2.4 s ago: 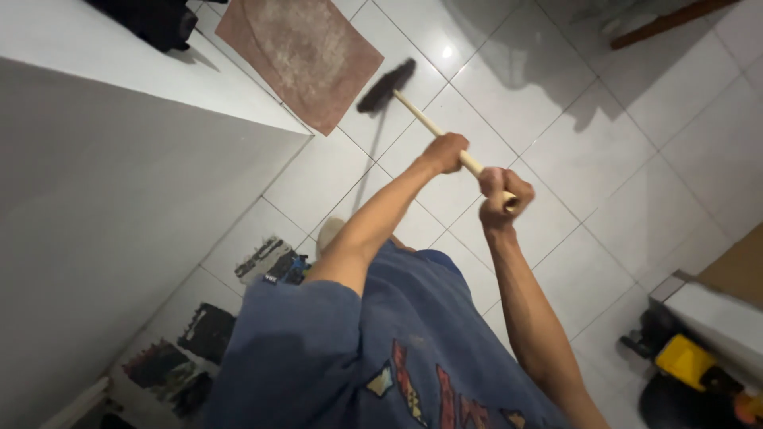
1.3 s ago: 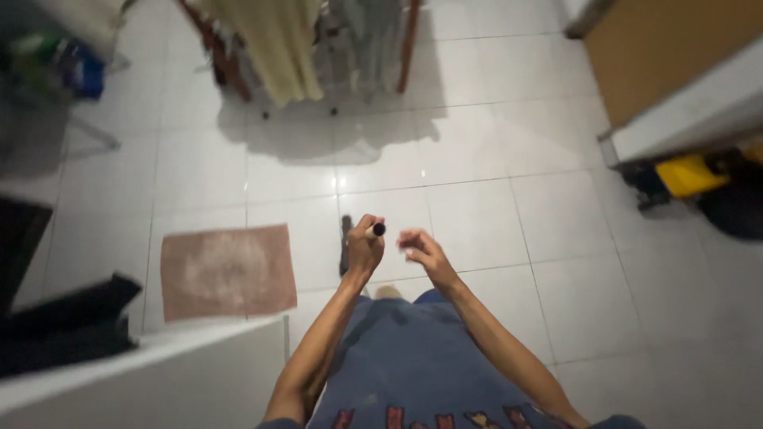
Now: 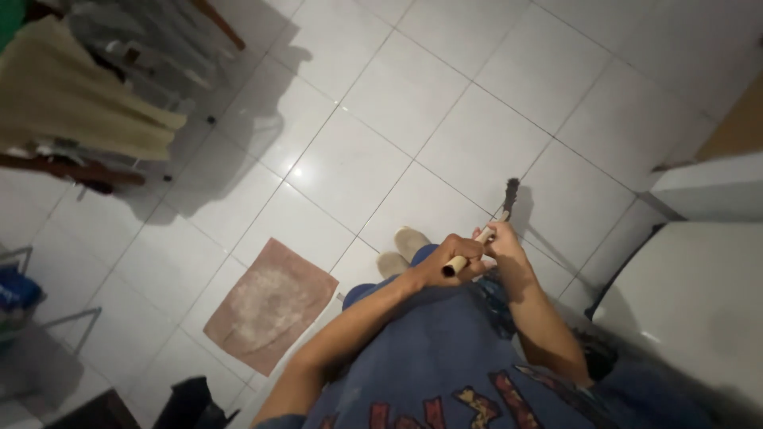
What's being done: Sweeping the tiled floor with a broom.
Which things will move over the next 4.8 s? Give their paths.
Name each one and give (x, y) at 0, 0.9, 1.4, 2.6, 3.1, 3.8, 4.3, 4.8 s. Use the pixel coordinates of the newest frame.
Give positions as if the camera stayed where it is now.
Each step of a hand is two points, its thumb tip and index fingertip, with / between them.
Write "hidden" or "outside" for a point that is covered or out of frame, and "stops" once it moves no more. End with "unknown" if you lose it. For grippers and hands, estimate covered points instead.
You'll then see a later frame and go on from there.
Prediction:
broom with wooden handle and black bristles: (497, 223) (404, 181) (433, 186) (305, 178) (293, 189) (382, 195) (331, 175) (343, 160)
left hand: (487, 263)/(469, 269) (426, 222)/(421, 233) (534, 250)/(532, 243) (283, 202)/(273, 217) (321, 264)/(322, 265) (348, 226)/(332, 236) (352, 193)/(340, 205) (419, 231)/(432, 217)
right hand: (492, 219)/(488, 225) (400, 197)/(401, 209) (447, 206)/(443, 212) (317, 206)/(313, 206) (333, 203)/(336, 214) (391, 211)/(393, 215) (340, 201)/(344, 202) (365, 182)/(368, 191)

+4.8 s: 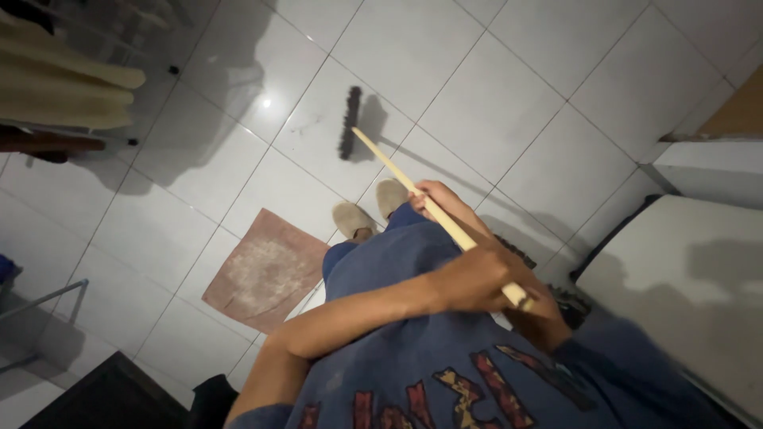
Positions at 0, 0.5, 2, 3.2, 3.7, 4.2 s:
broom with wooden handle and black bristles: (399, 176) (504, 137) (373, 142) (330, 58) (338, 79) (391, 82)
left hand: (518, 298)/(536, 286) (519, 206)/(500, 212) (444, 266)/(428, 284) outside/(459, 56) (443, 54)/(442, 79) (387, 133)/(390, 139)
right hand: (411, 185)/(414, 196) (499, 145)/(491, 144) (418, 160)/(419, 166) (364, 44)/(361, 63) (369, 73)/(376, 73) (413, 120)/(415, 129)

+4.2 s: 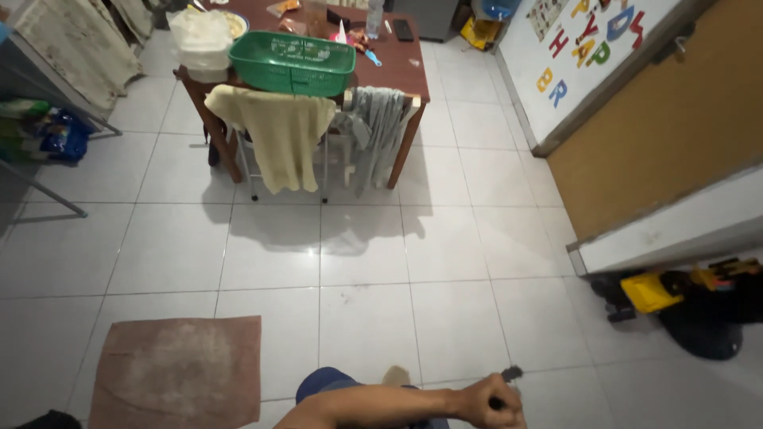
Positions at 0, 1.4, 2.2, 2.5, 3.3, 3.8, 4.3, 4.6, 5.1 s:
broom with wooden handle and black bristles: (508, 379) (450, 392) (389, 351) (385, 353) (516, 347) (469, 286) (435, 255) (439, 257) (498, 270)
left hand: (517, 417)/(507, 420) outside (415, 418)/(398, 420) outside (480, 391)/(460, 383) (493, 315)/(479, 319) (493, 265)/(483, 271) (556, 299)/(532, 300) (532, 294)/(531, 285)
right hand: (482, 408)/(479, 416) (450, 401)/(443, 408) (404, 378)/(401, 368) (400, 385)/(391, 375) (490, 351)/(491, 355) (445, 305)/(444, 311) (430, 269)/(428, 274) (447, 268)/(450, 277) (482, 285)/(481, 294)

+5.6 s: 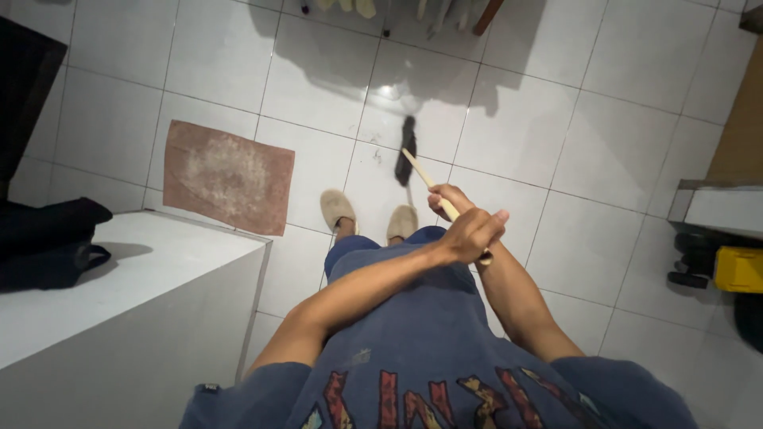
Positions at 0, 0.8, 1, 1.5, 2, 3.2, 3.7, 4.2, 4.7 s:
broom with wooden handle and black bristles: (427, 181) (573, 259) (600, 270) (642, 165) (570, 63) outside outside outside outside
left hand: (503, 212)/(483, 248) (557, 345)/(537, 329) (562, 331)/(543, 311) (622, 221)/(659, 204) (582, 98)/(581, 100) (742, 25)/(716, 27) (689, 11)/(667, 15) outside outside
right hand: (442, 192)/(431, 193) (561, 262)/(554, 263) (579, 265)/(571, 273) (615, 183)/(609, 185) (529, 115)/(527, 123) (624, 31)/(617, 38) (588, 39)/(579, 49) (545, 2)/(550, 6) outside

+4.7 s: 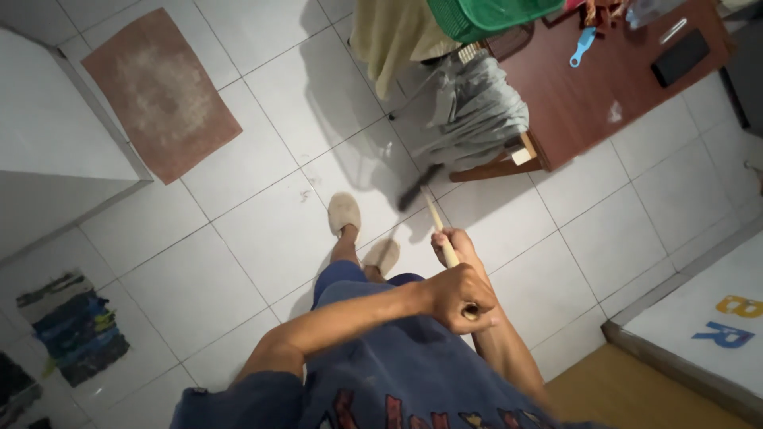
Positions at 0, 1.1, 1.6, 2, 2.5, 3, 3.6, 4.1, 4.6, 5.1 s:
broom with wooden handle and black bristles: (436, 220) (343, 76) (335, 84) (385, 167) (362, 160) (344, 124) (388, 178) (353, 150) (351, 118) (372, 51)
left hand: (485, 315)/(460, 306) (360, 137)/(346, 146) (384, 133)/(374, 133) (452, 255)/(439, 259) (414, 171)/(397, 178) (422, 190)/(408, 194) (438, 239)/(416, 246) (405, 177)/(383, 192) (409, 140)/(385, 152) (474, 75)/(459, 81)
right hand: (441, 229)/(440, 232) (356, 116)/(358, 123) (364, 114)/(364, 119) (417, 191)/(416, 195) (387, 176)/(396, 180) (375, 152)/(381, 156) (417, 206)/(417, 210) (379, 172)/(384, 176) (365, 139)/(369, 143) (376, 93)/(383, 97)

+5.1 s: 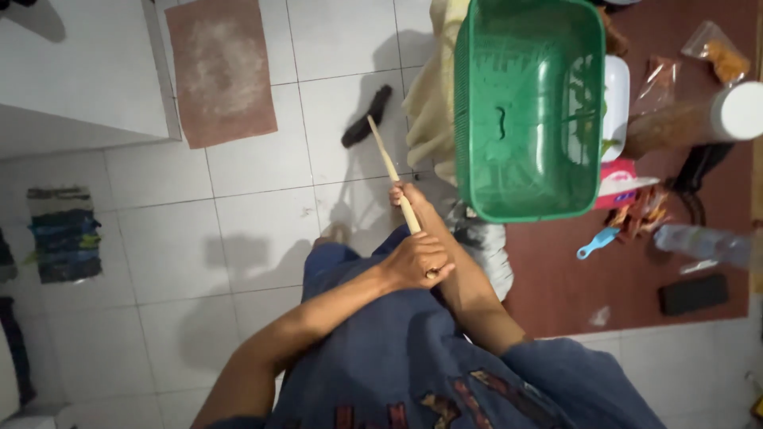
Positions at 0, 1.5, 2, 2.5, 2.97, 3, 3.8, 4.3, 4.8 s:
broom with wooden handle and black bristles: (390, 167) (342, 405) (376, 255) (354, 234) (356, 337) (358, 346) (252, 334) (314, 212) (286, 280)
left hand: (450, 269)/(433, 267) outside outside outside outside outside outside (302, 412)/(307, 406) (332, 421)/(341, 409)
right hand: (392, 182)/(396, 190) (362, 394)/(363, 389) (400, 261)/(399, 257) (393, 243)/(389, 235) (384, 337)/(384, 323) (384, 346)/(384, 331) (265, 322)/(275, 315) (334, 207)/(332, 203) (311, 275)/(304, 270)

